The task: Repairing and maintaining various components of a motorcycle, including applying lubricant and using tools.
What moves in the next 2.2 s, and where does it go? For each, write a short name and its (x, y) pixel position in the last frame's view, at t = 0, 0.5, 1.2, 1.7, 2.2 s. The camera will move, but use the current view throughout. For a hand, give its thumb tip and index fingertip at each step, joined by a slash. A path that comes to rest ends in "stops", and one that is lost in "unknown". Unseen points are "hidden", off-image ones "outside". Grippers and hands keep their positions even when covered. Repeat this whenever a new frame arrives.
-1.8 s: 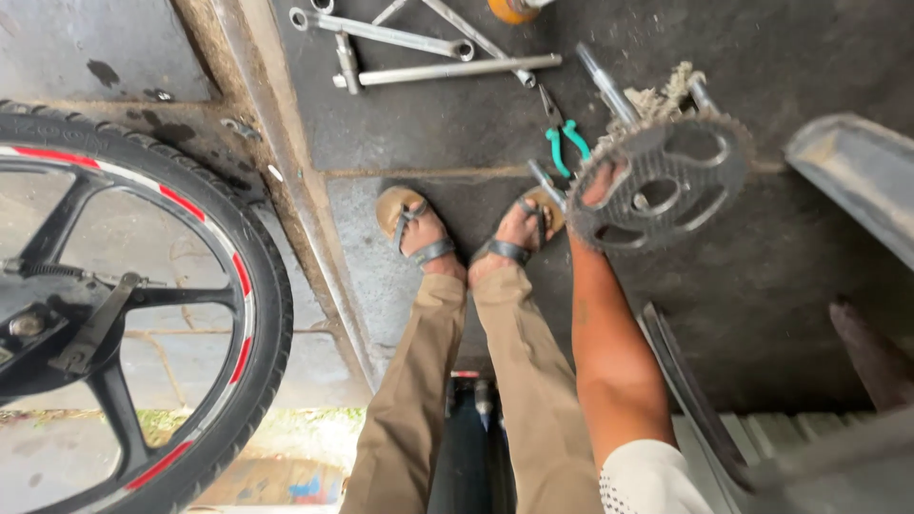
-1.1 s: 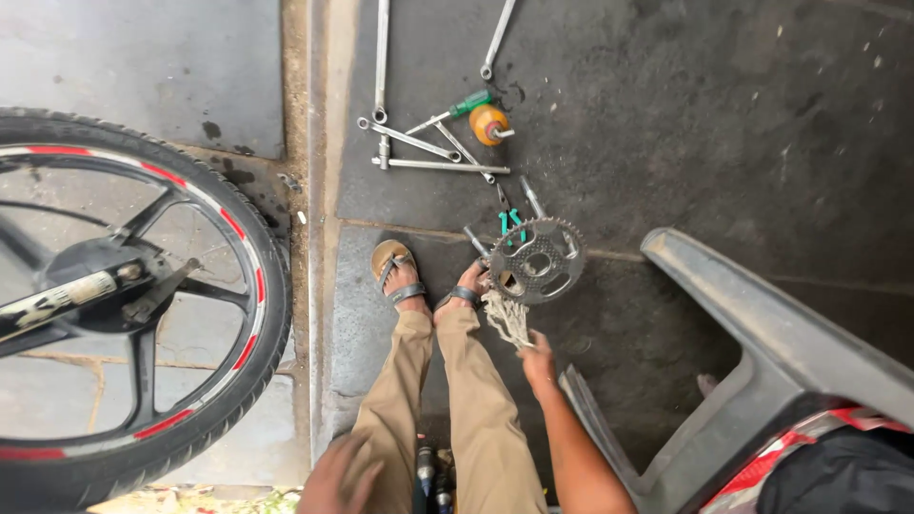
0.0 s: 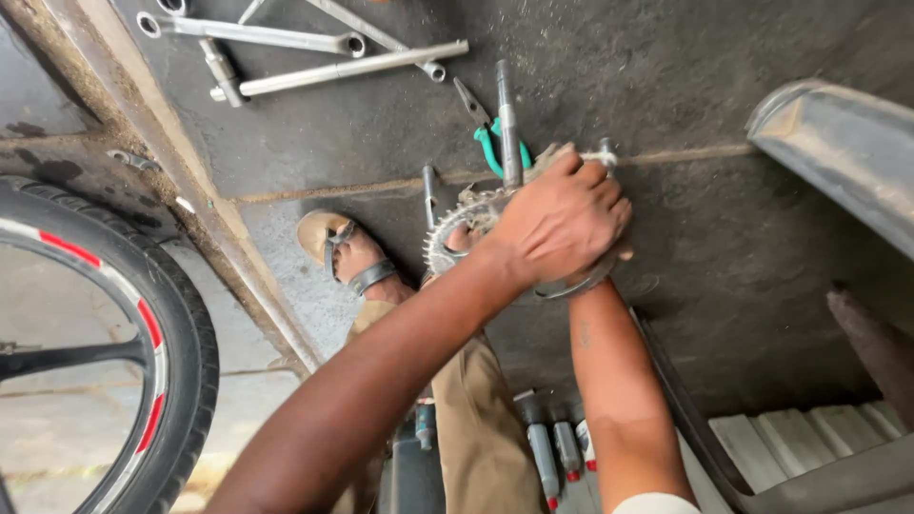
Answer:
beige cotton waste rag: (550, 160) (719, 320) outside hidden hidden
left hand: (616, 223)/(607, 207) (638, 227)/(638, 178) outside unknown
right hand: (632, 190)/(626, 177) (731, 343)/(720, 325) outside unknown

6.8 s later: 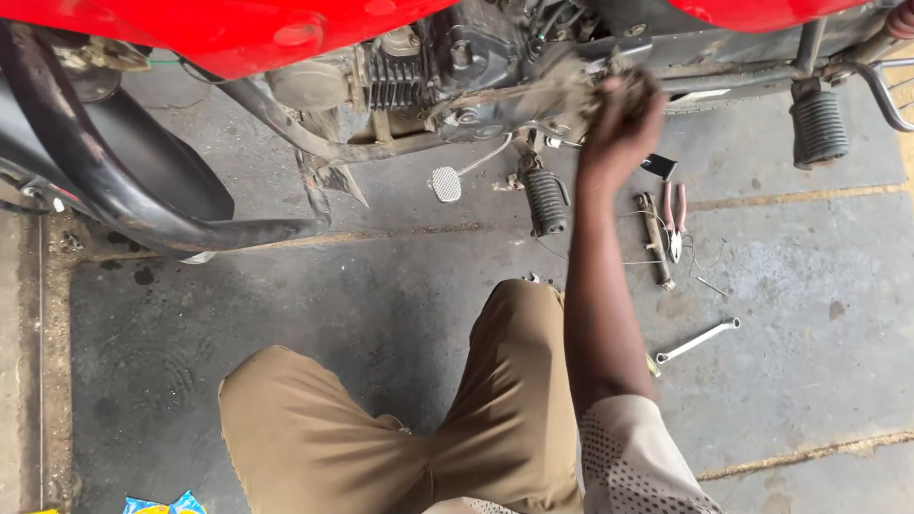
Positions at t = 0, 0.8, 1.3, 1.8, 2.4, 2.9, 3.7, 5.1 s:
beige cotton waste rag: (600, 89) (555, 115) (547, 266) (507, 321) outside hidden hidden hidden
right hand: (605, 104)/(626, 80) (540, 141)/(560, 123) (553, 251)/(545, 248) (513, 328)/(513, 315) outside unknown

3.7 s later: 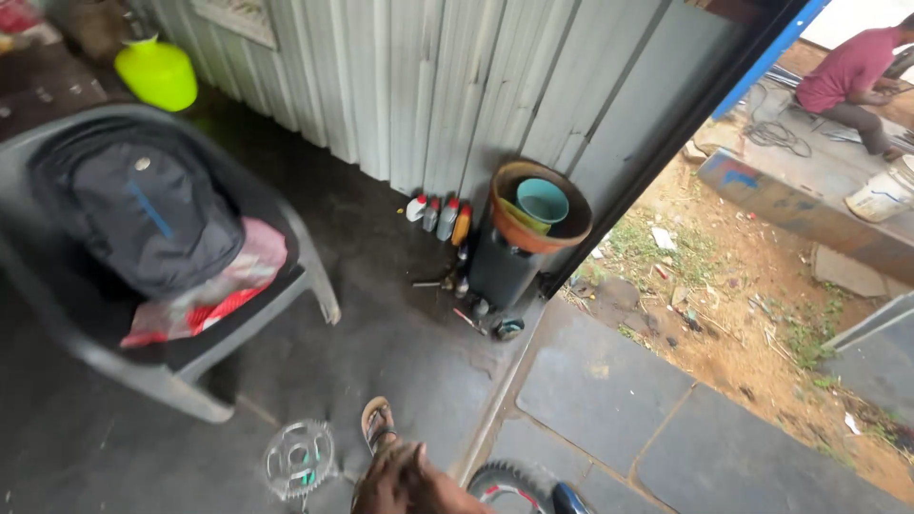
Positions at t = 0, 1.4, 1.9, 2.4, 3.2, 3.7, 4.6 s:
beige cotton waste rag: (406, 468) hidden hidden (367, 419) outside outside outside

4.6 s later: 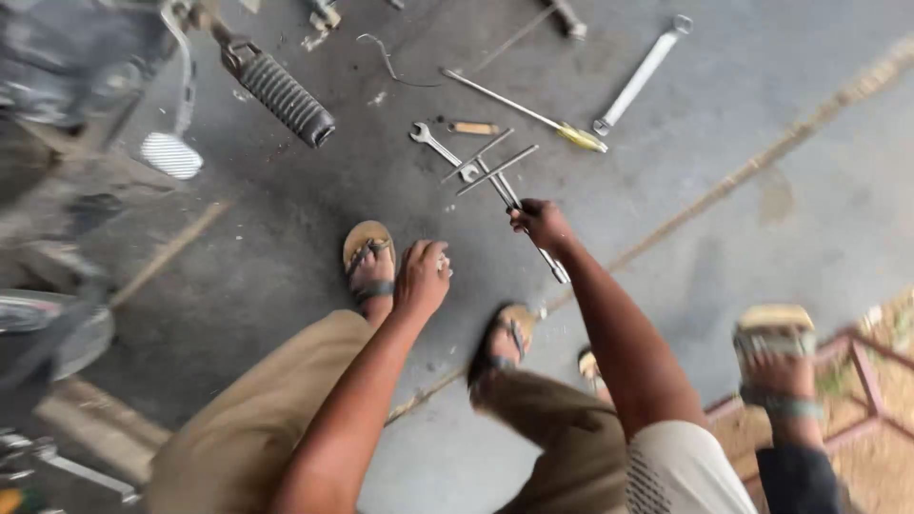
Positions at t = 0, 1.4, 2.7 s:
beige cotton waste rag: (443, 264) (428, 224) (428, 224)
large T-handle socket wrench: (514, 204) (506, 155) (303, 53)
slim T-handle socket wrench: (501, 193) (475, 240) (475, 240)
left hand: (443, 261)/(439, 245) (432, 69)/(460, 73) (267, 14)/outside
right hand: (510, 207)/(506, 209) (503, 198)/(500, 151) (405, 152)/(378, 112)

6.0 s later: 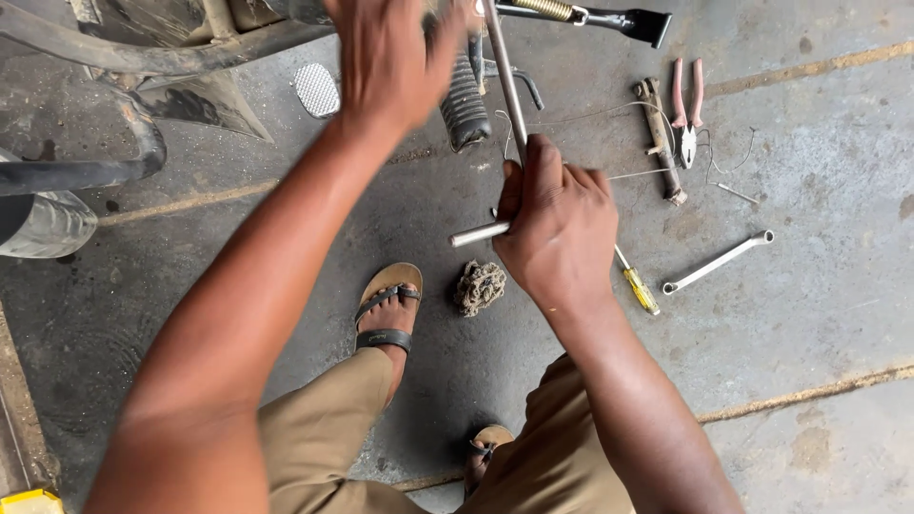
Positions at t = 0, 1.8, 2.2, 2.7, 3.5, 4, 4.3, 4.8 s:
large T-handle socket wrench: (510, 97) (561, 85) (542, 112) (521, 87) (520, 67) (524, 47) stops
right hand: (517, 164)/(537, 147) (565, 163)/(585, 150) (532, 146)/(539, 159) (547, 169)/(569, 157) (580, 223)/(587, 217) (575, 211)/(608, 179) (557, 205)/(596, 177) (569, 206)/(577, 187)

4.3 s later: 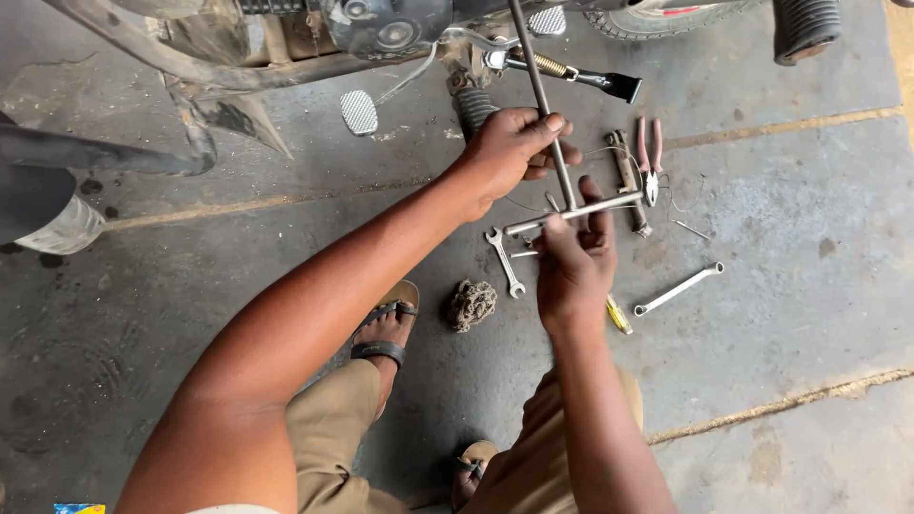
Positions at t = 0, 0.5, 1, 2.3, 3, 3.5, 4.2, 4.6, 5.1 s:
left hand: (563, 119)/(573, 137) (561, 127)/(573, 142) (572, 130)/(579, 149) (569, 125)/(572, 146) (570, 123)/(574, 144) (574, 126)/(577, 146) (576, 112)/(578, 141) stops
right hand: (566, 217)/(597, 197) (574, 219)/(582, 204) (564, 204)/(594, 185) (522, 232)/(540, 200) (511, 287)/(497, 271) (588, 231)/(568, 221) (536, 280)/(525, 279) (549, 232)/(571, 200) (567, 219)/(573, 203)

